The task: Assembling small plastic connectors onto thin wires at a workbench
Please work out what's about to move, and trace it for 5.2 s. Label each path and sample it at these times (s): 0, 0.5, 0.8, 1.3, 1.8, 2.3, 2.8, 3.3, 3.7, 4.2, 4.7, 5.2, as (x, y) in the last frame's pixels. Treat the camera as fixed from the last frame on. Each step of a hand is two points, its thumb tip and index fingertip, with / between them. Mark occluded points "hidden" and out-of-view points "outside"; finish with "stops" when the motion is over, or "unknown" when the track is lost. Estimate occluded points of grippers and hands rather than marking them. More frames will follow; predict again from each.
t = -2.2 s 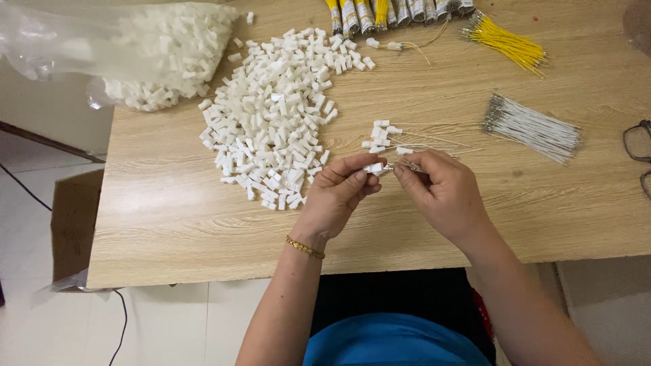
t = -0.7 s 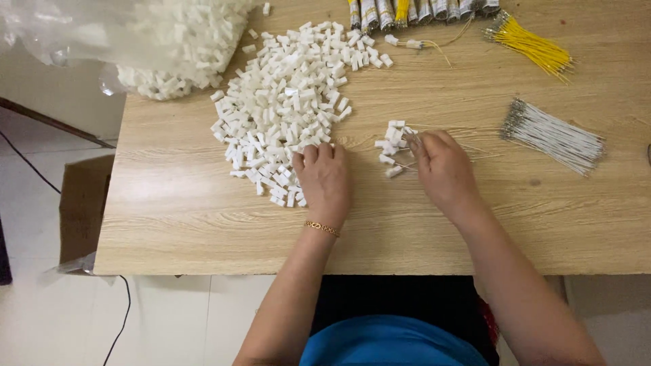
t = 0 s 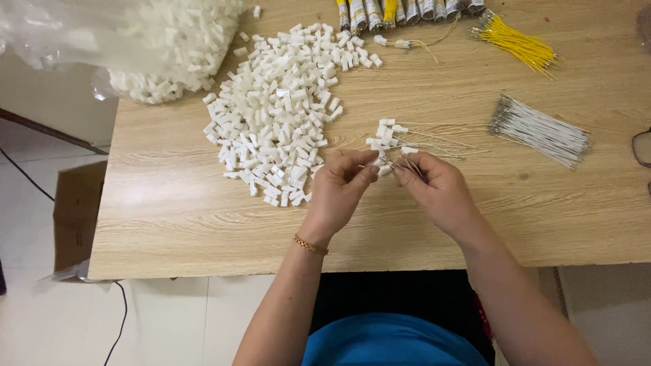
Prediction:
small bunch of thin white wires: (409, 166) (411, 168) (417, 170) (411, 173) (406, 175) (405, 174) (401, 176) (417, 139) (440, 144) (490, 139) (407, 172) (394, 178)
white plastic connector: (374, 165) (382, 168) (378, 164) (380, 168) (378, 169) (380, 172) (382, 170) (407, 149) (399, 154) stops
left hand: (375, 169)/(374, 152) (379, 168)/(380, 161) (373, 164)/(373, 155) (377, 165)/(374, 156) (373, 167)/(369, 157) (374, 169)/(367, 157) (377, 169)/(373, 163) (327, 163)/(325, 148) (334, 173)/(334, 159) (399, 158)/(403, 162) (320, 184)/(314, 183) (324, 178)/(326, 178)
right hand: (396, 168)/(395, 162) (394, 172)/(395, 165) (400, 171)/(401, 160) (394, 172)/(398, 168) (394, 173)/(397, 171) (392, 173)/(391, 168) (392, 175)/(389, 172) (418, 137)/(409, 128) (438, 135)/(425, 129) (478, 138)/(472, 118) (411, 175)/(398, 172) (397, 183)/(392, 188)

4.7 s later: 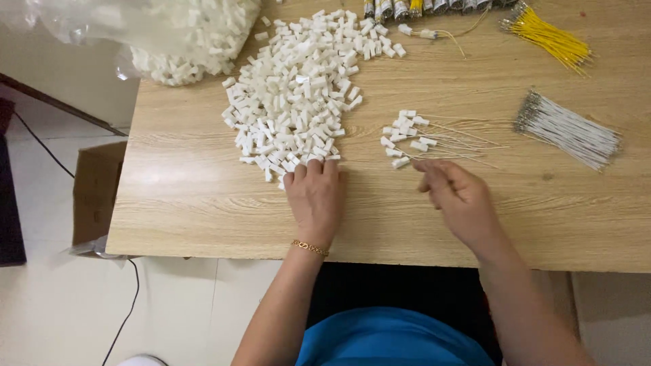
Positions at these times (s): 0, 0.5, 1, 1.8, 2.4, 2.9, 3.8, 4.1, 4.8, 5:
small bunch of thin white wires: (427, 166) (413, 172) (415, 167) (429, 169) (421, 177) (421, 179) (410, 176) (409, 175) (430, 129) (444, 128)
white plastic connector: hidden hidden hidden (386, 155) (392, 166) (393, 165) (393, 170) (395, 169) (403, 130) (404, 130)
left hand: (336, 174)/(330, 173) (340, 168)/(342, 169) (403, 170)/(405, 167) (382, 157)/(384, 145) (383, 155)/(387, 162) (383, 151)/(391, 163) (386, 156)/(384, 165) (386, 157)/(384, 168) (338, 161)/(341, 157) (341, 163)/(341, 161)
right hand: (432, 170)/(417, 166) (416, 177)/(410, 182) (418, 169)/(412, 176) (413, 168)/(415, 162) (414, 174)/(413, 167) (413, 174)/(414, 169) (410, 175)/(410, 173) (409, 174)/(409, 171) (430, 131)/(419, 118) (447, 130)/(442, 128)

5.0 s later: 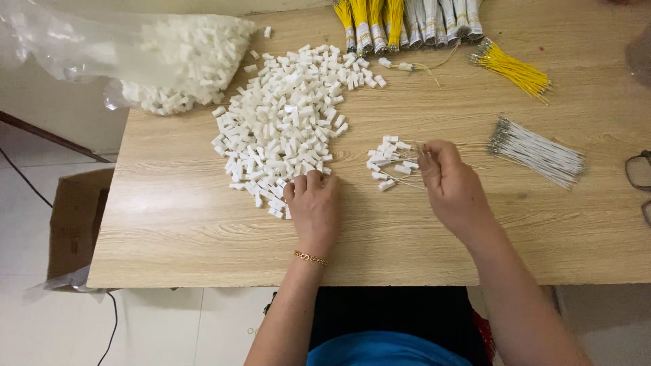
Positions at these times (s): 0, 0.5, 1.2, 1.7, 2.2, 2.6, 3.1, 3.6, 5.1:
small bunch of thin white wires: (424, 154) (413, 181) (417, 191) (415, 195) (424, 198) (437, 199) (446, 193) (429, 191) (440, 165)
white plastic connector: hidden hidden (371, 180) (383, 188) (380, 186) (391, 190) (396, 187) (392, 186) hidden
left hand: (330, 187)/(330, 186) (357, 185)/(365, 176) (372, 185)/(375, 171) (378, 192)/(382, 173) (374, 191)/(376, 173) (385, 196)/(387, 178) (390, 191)/(392, 173) (385, 188)/(384, 175) (353, 147)/(348, 139)
right hand: (427, 156)/(423, 153) (403, 184)/(400, 188) (398, 186)/(398, 183) (401, 195)/(400, 190) (410, 198)/(406, 192) (421, 196)/(419, 192) (433, 194)/(427, 184) (418, 190)/(411, 187) (443, 171)/(439, 168)

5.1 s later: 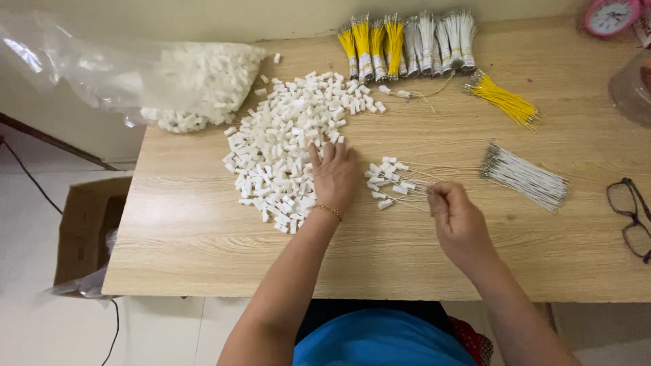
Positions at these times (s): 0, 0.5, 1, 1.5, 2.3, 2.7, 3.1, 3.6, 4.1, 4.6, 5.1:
small bunch of thin white wires: (432, 190) (394, 195) (388, 201) (393, 199) (384, 208) (389, 207) (388, 206) (388, 190) (413, 169) (396, 191) (381, 196)
white plastic connector: hidden hidden hidden (370, 202) (356, 196) (360, 198) (360, 200) (369, 184) hidden hidden hidden
left hand: (354, 167)/(349, 160) (360, 185)/(369, 178) (371, 201)/(372, 196) (360, 199)/(363, 190) (354, 196)/(353, 185) (359, 198)/(356, 186) (360, 198)/(357, 189) (375, 186)/(368, 178) (358, 152)/(344, 134) (350, 173)/(350, 172) (369, 200)/(365, 183)
right hand: (435, 196)/(432, 193) (399, 199)/(393, 196) (391, 203)/(385, 201) (378, 200)/(377, 191) (377, 207)/(377, 206) (379, 207)/(382, 206) (380, 208)/(381, 207) (384, 192)/(386, 193) (415, 170)/(408, 160) (392, 194)/(389, 191) (392, 199)/(385, 203)

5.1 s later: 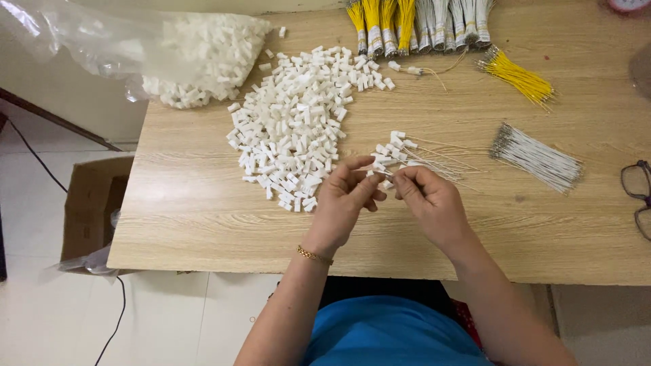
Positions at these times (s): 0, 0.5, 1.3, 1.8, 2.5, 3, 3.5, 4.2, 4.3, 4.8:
small bunch of thin white wires: (389, 174) (396, 183) (391, 184) (397, 183) (401, 184) (405, 190) (403, 192) (395, 194) (401, 194) (406, 195)
white plastic connector: (370, 174) (372, 174) (373, 174) (377, 175) (381, 175) (386, 179) (394, 184) (382, 184) (383, 183) (388, 184)
left hand: (376, 178)/(372, 161) (365, 173)/(367, 162) (372, 171)/(371, 163) (371, 172)/(370, 168) (374, 171)/(373, 169) (380, 176)/(379, 175) (387, 180)/(387, 174) (378, 181)/(376, 175) stops
right hand: (401, 176)/(393, 181) (393, 185)/(392, 191) (389, 179)/(390, 183) (396, 181)/(399, 184) (398, 183)/(398, 182) (404, 190)/(406, 191) (411, 200)/(416, 197) (402, 197)/(405, 196) (406, 197)/(408, 194) (405, 193)/(407, 196)

